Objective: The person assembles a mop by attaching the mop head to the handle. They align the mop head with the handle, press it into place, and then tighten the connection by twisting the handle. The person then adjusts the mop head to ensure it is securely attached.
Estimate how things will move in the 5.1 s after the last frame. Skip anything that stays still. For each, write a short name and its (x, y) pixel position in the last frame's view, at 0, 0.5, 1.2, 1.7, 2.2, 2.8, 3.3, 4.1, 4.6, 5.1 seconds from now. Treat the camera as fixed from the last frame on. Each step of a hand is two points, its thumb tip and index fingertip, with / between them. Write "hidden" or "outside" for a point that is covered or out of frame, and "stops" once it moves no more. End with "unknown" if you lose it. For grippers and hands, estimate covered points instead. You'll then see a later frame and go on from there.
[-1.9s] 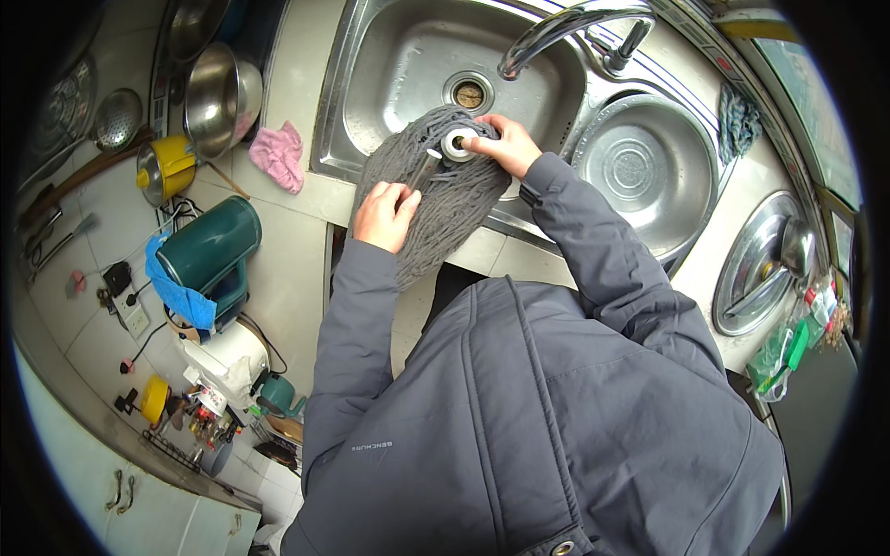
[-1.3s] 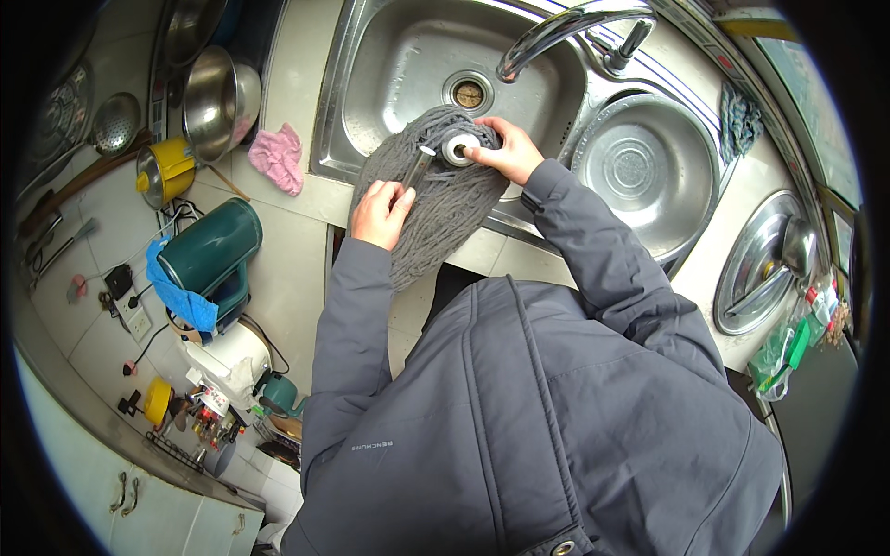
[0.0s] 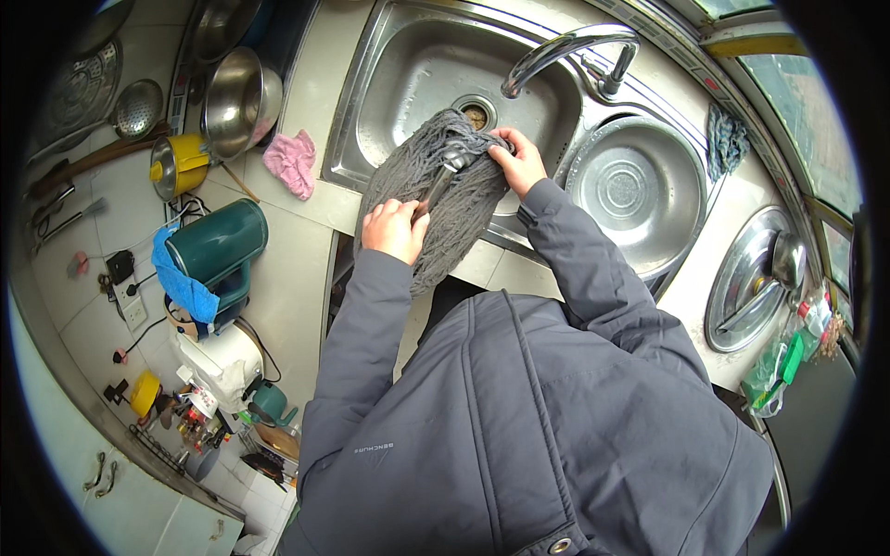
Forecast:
grey string mop head: (442, 195) (445, 197) (441, 200) (444, 200) (438, 207) (415, 218) (424, 214) (414, 218) (412, 212) (421, 205)
metal mop handle with blue sleeve: (434, 192) (433, 184) (437, 187) (440, 189) (434, 189) (350, 327) (355, 316) (336, 351) (301, 350) (320, 362)
left hand: (423, 217)/(414, 205) (441, 190)/(429, 169) (447, 202)/(438, 181) (449, 199)/(438, 180) (421, 187)/(415, 177) (355, 299)/(344, 279) (381, 300)/(366, 287) (386, 300)/(370, 291) (365, 273)/(360, 263) (352, 331)/(315, 315)
right hand: (489, 148)/(487, 137) (492, 154)/(495, 142) (475, 164)/(491, 157) (500, 170)/(495, 150) (493, 166)/(494, 153) (458, 174)/(456, 163) (466, 159)/(460, 151) (457, 184)/(478, 152) (454, 189)/(457, 151) (453, 201)/(446, 163)

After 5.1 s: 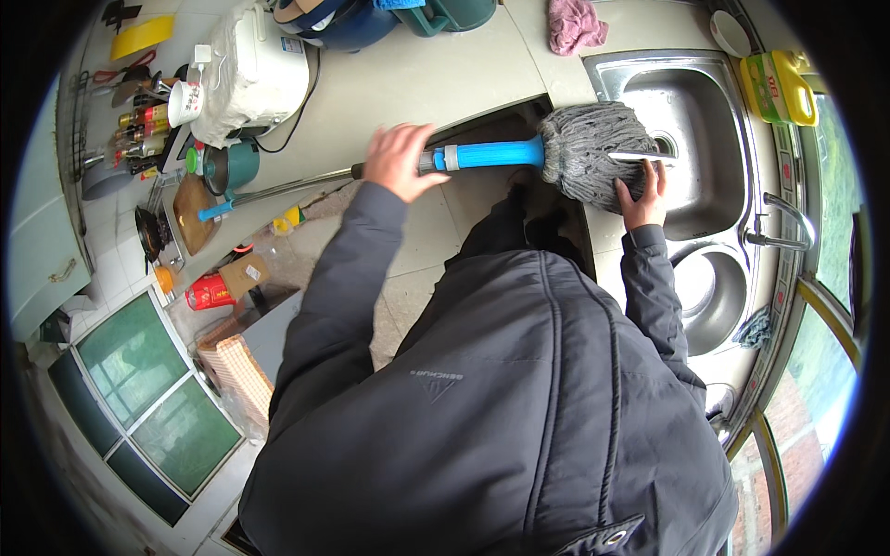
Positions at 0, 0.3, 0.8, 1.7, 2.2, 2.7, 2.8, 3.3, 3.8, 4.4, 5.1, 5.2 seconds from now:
grey string mop head: (595, 156) (594, 151) (591, 157) (603, 176) (596, 196) (585, 197) (585, 201) (581, 213) (611, 192) (611, 186) (606, 180) (606, 180)
metal mop handle with blue sleeve: (382, 168) (402, 170) (398, 170) (400, 219) (412, 229) (417, 228) (418, 232) (420, 241) (422, 232) stops
left hand: (440, 174)/(431, 126) (416, 181)/(411, 158) (408, 183)/(417, 151) (418, 196)/(423, 221) (436, 199)/(438, 229) (439, 198)/(448, 226) (439, 200)/(449, 230) (442, 209)/(453, 241) (437, 226)/(455, 236) (441, 235)/(444, 236) (442, 219)/(452, 219) (442, 219)/(453, 217)
right hand: (618, 180)/(647, 159) (622, 173)/(649, 149) (528, 180)/(522, 179) (451, 216)/(452, 212) (452, 230)/(460, 224) (454, 227)/(460, 224) (454, 233)/(460, 232) (446, 255)/(446, 249) (442, 260)/(445, 248) (484, 225)/(479, 212) (440, 232)/(443, 221) (441, 230)/(444, 221)

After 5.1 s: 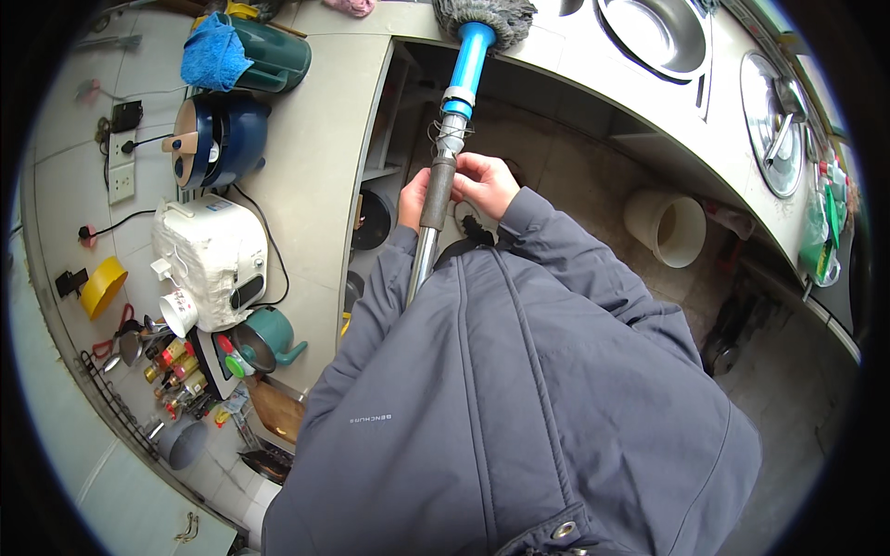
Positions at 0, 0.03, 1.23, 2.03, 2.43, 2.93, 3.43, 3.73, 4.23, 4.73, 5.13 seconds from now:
grey string mop head: (484, 17) (484, 17) (490, 9) (489, 5) outside outside outside outside outside outside outside
metal mop handle with blue sleeve: (437, 195) (437, 194) (423, 186) (388, 224) (353, 199) (350, 173) (319, 193) (312, 193) (306, 166) (239, 92) (265, 224)
left hand: (441, 178)/(448, 171) (441, 177)/(447, 169) (436, 224)/(430, 215) (367, 362)/(343, 330) (321, 353)/(292, 308) (290, 348)/(269, 279) (253, 440)/(208, 355) (253, 423)/(216, 355) (249, 419)/(201, 362) (184, 323)/(152, 297) (209, 416)/(180, 380)
right hand: (446, 179)/(441, 173) (445, 178)/(440, 172) (445, 71)/(446, 77) (444, 50)/(442, 58) (420, 26)/(416, 36) (422, 24)/(419, 37) (437, 1)/(431, 12) outside outside outside (363, 55)/(368, 67)

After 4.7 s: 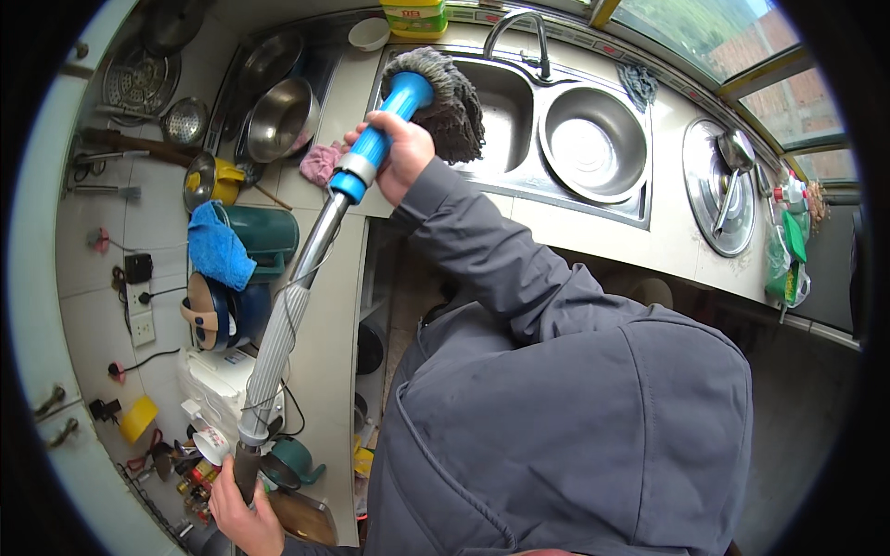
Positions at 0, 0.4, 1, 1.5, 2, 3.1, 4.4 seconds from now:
grey string mop head: (442, 103) (413, 178) (416, 163) (411, 165) (404, 189) (412, 208) (437, 163)
metal mop handle with blue sleeve: (274, 354) (295, 409) (310, 426) (311, 361) (359, 389) (361, 378) hidden
left hand: (258, 484)/(229, 468) (265, 532)/(239, 508) outside/(268, 539) (331, 397)/(274, 354) (380, 327)/(366, 316) (379, 344)/(361, 330) (429, 159)/(426, 153)
right hand: (371, 117)/(368, 120) (345, 256)/(350, 259) (350, 244)/(354, 253) (347, 248)/(350, 257) (377, 262)/(377, 266) (469, 155)/(464, 156) (467, 148)/(453, 147)

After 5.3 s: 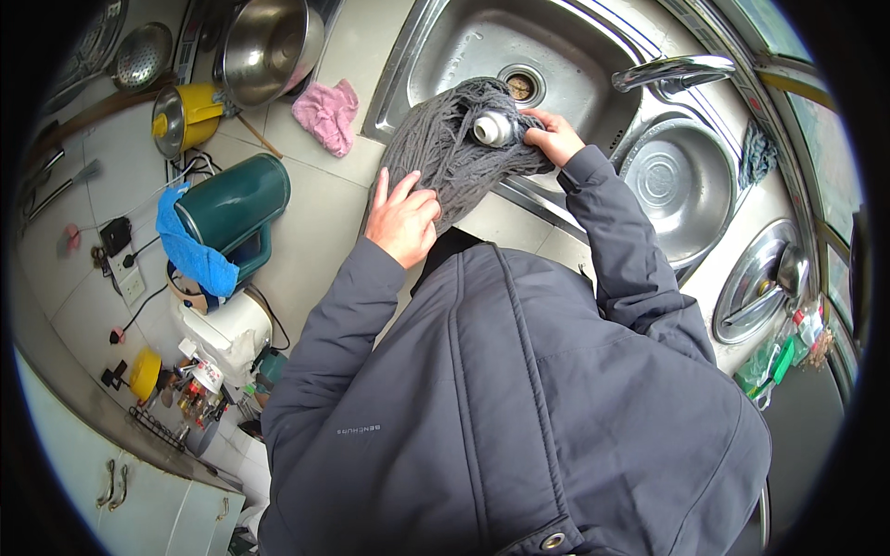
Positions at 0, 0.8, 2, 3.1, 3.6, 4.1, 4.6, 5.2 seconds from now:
grey string mop head: (456, 147) (452, 156) (451, 166) (446, 171) (446, 169) (455, 157) (463, 159) (461, 169)
left hand: (428, 216)/(432, 211) (427, 211)/(422, 185) (447, 237)/(430, 213) (404, 238)/(385, 211) (404, 230)/(393, 221) (473, 194)/(457, 171) (511, 183)/(490, 138) (501, 196)/(472, 140)
right hand: (524, 137)/(510, 116) (541, 151)/(523, 125) (541, 155)/(529, 124) (537, 161)/(523, 131) (537, 164)/(521, 133) (540, 162)/(518, 133) (533, 168)/(501, 139) (518, 177)/(488, 148)

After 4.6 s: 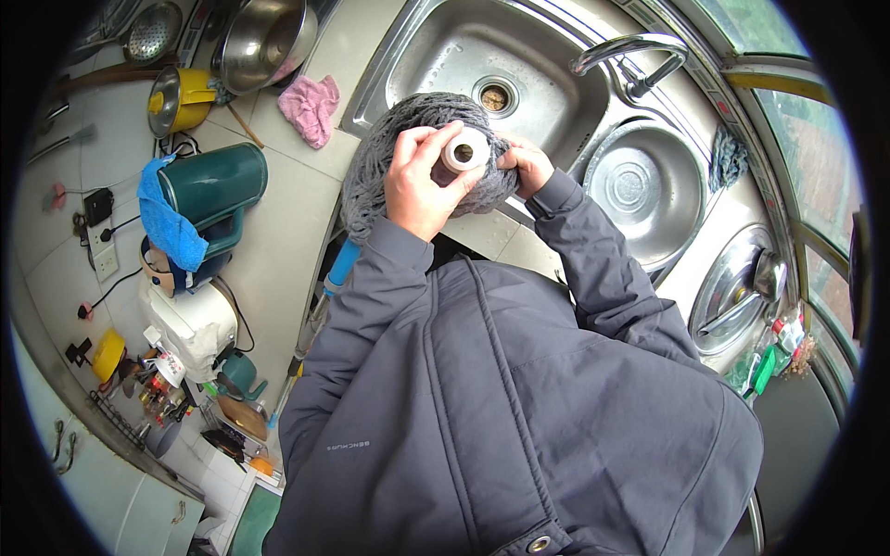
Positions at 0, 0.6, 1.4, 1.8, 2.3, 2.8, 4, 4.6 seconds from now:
left hand: (476, 171)/(457, 126) (466, 183)/(439, 125) (434, 177)/(404, 136) (363, 170)/(377, 143) (361, 168)/(379, 137) (421, 173)/(399, 133) (432, 176)/(410, 133) (423, 172)/(407, 132)
right hand: (500, 163)/(470, 136) (485, 171)/(457, 144) (465, 182)/(456, 142) (430, 243)/(409, 211) (432, 239)/(415, 212) (443, 164)/(445, 137) (450, 148)/(451, 135) (450, 146)/(449, 133)

